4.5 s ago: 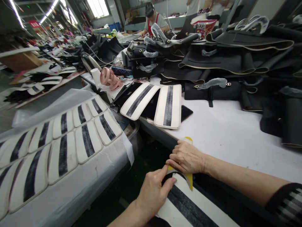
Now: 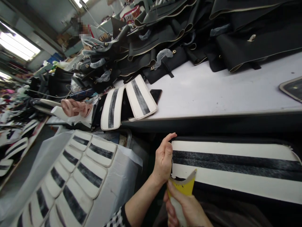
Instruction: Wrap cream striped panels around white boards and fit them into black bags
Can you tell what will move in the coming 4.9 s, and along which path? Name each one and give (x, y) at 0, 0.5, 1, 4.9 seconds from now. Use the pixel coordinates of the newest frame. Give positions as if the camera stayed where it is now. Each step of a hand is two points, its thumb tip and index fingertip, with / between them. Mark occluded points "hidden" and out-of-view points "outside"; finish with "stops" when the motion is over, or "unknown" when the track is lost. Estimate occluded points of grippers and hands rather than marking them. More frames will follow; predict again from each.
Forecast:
yellow scraper tool: (181, 193) (185, 191) (190, 197) (237, 92)
black bag with cream striped base: (234, 167) (239, 165) (251, 178) (223, 169)
dark studded base board: (293, 90) (293, 90) (293, 90) (227, 165)
left hand: (169, 142)/(175, 135) (175, 142)/(178, 135) (175, 143)/(174, 132) (174, 145)/(169, 139)

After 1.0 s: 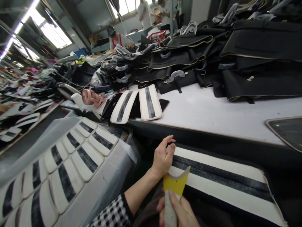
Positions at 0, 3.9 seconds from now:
yellow scraper tool: (173, 194) (230, 118)
black bag with cream striped base: (222, 180) (205, 174)
dark studded base board: (288, 132) (208, 168)
left hand: (171, 143)/(172, 136) (170, 147)/(167, 143)
right hand: (171, 191)/(159, 206) (265, 171)/(259, 166)

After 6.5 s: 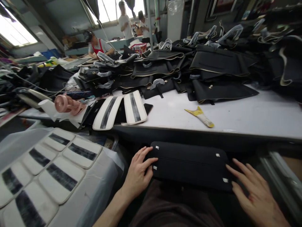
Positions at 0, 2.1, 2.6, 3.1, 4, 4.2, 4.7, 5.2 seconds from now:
black bag with cream striped base: (189, 168) hidden (124, 132) (93, 215) outside outside outside outside
dark studded base board: (188, 165) hidden hidden (92, 211) outside outside outside outside

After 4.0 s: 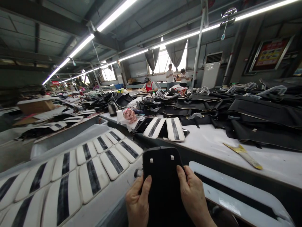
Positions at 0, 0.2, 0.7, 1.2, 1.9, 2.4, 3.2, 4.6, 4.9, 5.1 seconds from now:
black bag with cream striped base: (163, 189) (165, 192) (159, 198) (161, 194) (170, 190) (176, 188) (178, 186) (178, 183) (175, 180) (165, 188)
dark studded base board: (163, 189) (165, 192) (159, 198) (161, 197) (170, 190) (176, 188) (178, 187) hidden (167, 198) (164, 192)
left hand: (150, 178)/(150, 172) (150, 181)/(153, 176) (169, 179)/(176, 160) (131, 178)/(128, 177) (158, 171)/(159, 178) (165, 167)/(165, 167) (169, 170)/(170, 173) (176, 168)/(177, 161) (172, 160)/(174, 157) (159, 151)/(172, 156)
right hand: (177, 166)/(180, 180) (181, 168)/(182, 183) (175, 174)/(177, 187) (206, 194)/(192, 189) (182, 173)/(180, 177) (190, 168)/(189, 175) (184, 165)/(184, 159) unknown

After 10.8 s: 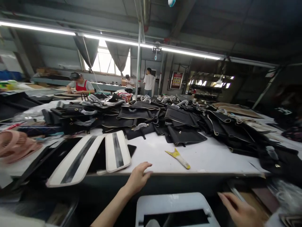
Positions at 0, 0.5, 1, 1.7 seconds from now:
yellow scraper tool: (178, 158) (178, 158) (178, 158) (170, 154)
left hand: (151, 172)/(153, 165) (155, 168)/(154, 156) (157, 166)/(157, 155) (179, 158)/(179, 156)
right hand: (210, 182)/(210, 185) (178, 142)/(178, 136) (190, 130)/(192, 132) (178, 141)/(175, 136)

